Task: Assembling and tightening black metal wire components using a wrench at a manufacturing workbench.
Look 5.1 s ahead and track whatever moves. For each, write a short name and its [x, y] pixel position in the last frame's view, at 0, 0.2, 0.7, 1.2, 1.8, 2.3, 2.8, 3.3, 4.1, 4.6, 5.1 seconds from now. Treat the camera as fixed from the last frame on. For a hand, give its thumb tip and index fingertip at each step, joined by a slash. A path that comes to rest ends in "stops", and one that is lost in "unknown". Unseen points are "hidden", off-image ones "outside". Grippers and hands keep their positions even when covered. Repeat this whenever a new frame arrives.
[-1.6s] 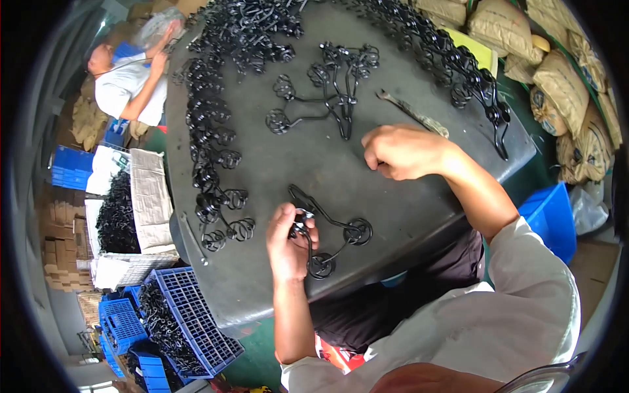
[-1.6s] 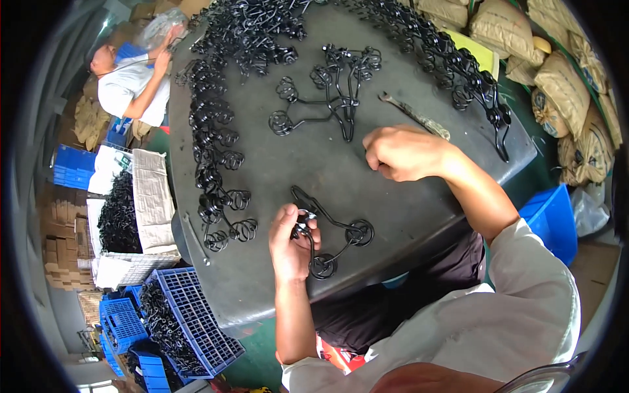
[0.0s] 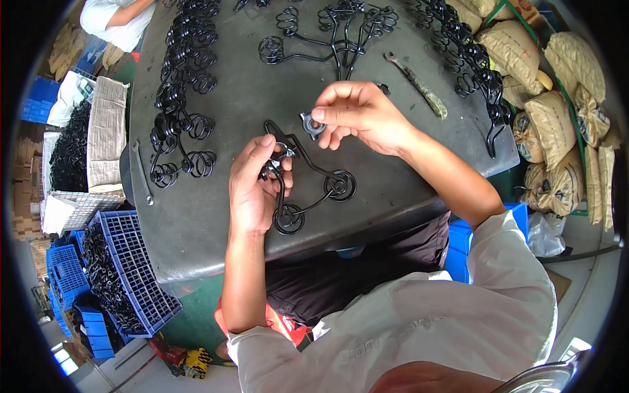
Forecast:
black wire saddle frame with coil springs and clamp: hidden [303, 178] [305, 179] [305, 179] [302, 180] [303, 192] [304, 192] [304, 192] [302, 194] stops
small round metal clamp plate: [313, 123] [307, 140] [304, 143] [299, 146] [300, 146] [306, 163] [304, 167] [299, 167] [299, 166] [299, 168] [295, 169]
right hand: [317, 114]/[317, 115] [311, 129]/[310, 126] [309, 157]/[297, 136] [306, 159]/[290, 138] [308, 158]/[292, 141] [317, 176]/[303, 159] [311, 181]/[301, 162] [305, 182]/[301, 163] [306, 186]/[290, 156] [305, 185]/[286, 157] [298, 185]/[285, 151]

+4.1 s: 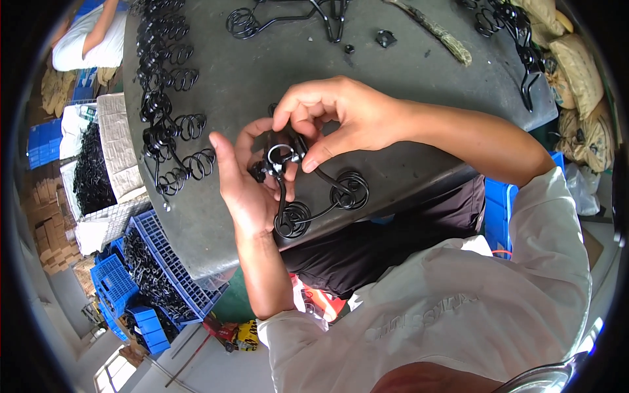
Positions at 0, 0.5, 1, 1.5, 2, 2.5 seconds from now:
black wire saddle frame with coil springs and clamp: [309, 178] [307, 179] [305, 178] [310, 161] stops
small round metal clamp plate: [299, 147] [299, 150] [295, 152] [305, 122] [303, 122] [299, 129]
left hand: [206, 135]/[276, 123] [219, 138]/[270, 123] [215, 134]/[282, 117] [218, 112]/[290, 95] [271, 103]/[302, 98] [264, 107]/[299, 99]
right hand: [311, 168]/[286, 139] [309, 168]/[280, 142] [303, 168]/[279, 134] [315, 144]/[281, 112] [310, 139]/[297, 111] [342, 41]/[348, 35]

